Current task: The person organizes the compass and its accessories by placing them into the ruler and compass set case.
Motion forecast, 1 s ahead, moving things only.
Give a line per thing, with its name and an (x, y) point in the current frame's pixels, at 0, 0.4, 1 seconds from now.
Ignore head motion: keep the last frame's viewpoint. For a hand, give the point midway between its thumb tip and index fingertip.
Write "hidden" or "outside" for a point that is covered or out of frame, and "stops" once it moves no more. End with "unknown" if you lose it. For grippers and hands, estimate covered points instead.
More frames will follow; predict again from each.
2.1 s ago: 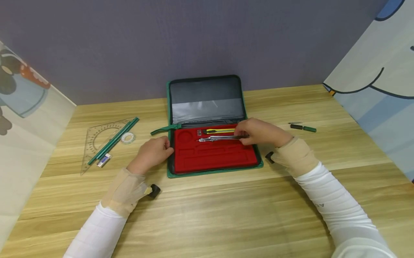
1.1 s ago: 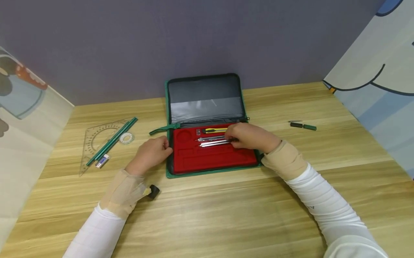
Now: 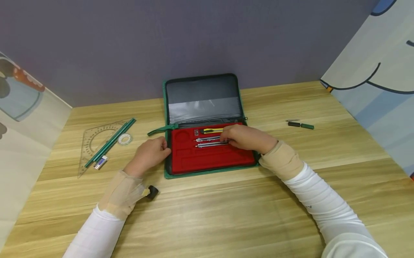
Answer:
right hand: (227, 142) (227, 143) (243, 133)

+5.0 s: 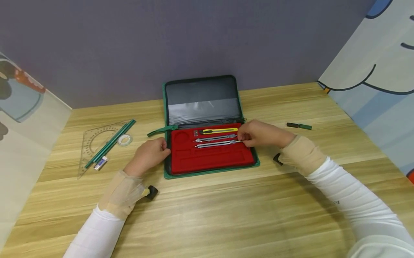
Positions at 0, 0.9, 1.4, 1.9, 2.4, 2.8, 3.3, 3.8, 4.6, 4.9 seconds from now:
small green lead case: (305, 127) (305, 127) (305, 127) (305, 127) (305, 127) (305, 127) (306, 126) (302, 125) (263, 133) (248, 137)

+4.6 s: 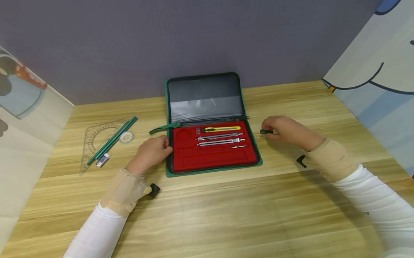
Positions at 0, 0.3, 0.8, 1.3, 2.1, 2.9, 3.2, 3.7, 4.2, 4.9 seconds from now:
small green lead case: (267, 132) (252, 136) (232, 141) (219, 146) stops
right hand: (268, 134) (253, 138) (232, 143) (220, 148) (216, 150) (232, 142) (252, 135) (280, 122) (294, 121) (293, 123)

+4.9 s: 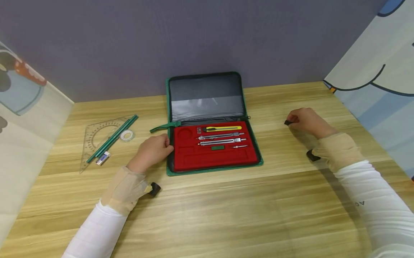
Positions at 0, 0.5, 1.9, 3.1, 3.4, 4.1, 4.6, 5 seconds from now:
small black lead case: (289, 123) (278, 125) (235, 141) (205, 148) stops
right hand: (293, 124) (282, 126) (236, 142) (206, 151) (204, 150) (204, 149) (205, 148) (207, 147)

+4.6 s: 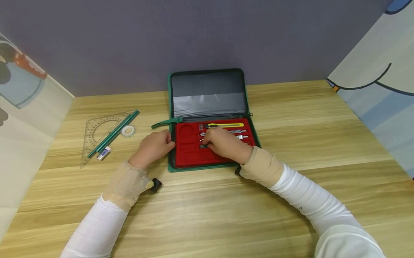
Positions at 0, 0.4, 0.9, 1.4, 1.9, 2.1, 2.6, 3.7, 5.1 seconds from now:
small white tape roll: (128, 130) (128, 130) (128, 130) (128, 130) (128, 130) (128, 130) hidden (130, 132) (149, 130)
left hand: (171, 145) (171, 145) (170, 145) (171, 146) (172, 147) (172, 146) (148, 132) (129, 131) (152, 131)
right hand: (206, 145) (209, 144) (247, 125) (257, 128) stops

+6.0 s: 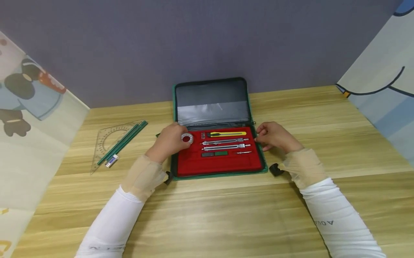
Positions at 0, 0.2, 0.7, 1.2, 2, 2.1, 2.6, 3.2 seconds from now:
left hand: (189, 139) (191, 140) (193, 140) (192, 140) (154, 143) (145, 145) (117, 160) (113, 163)

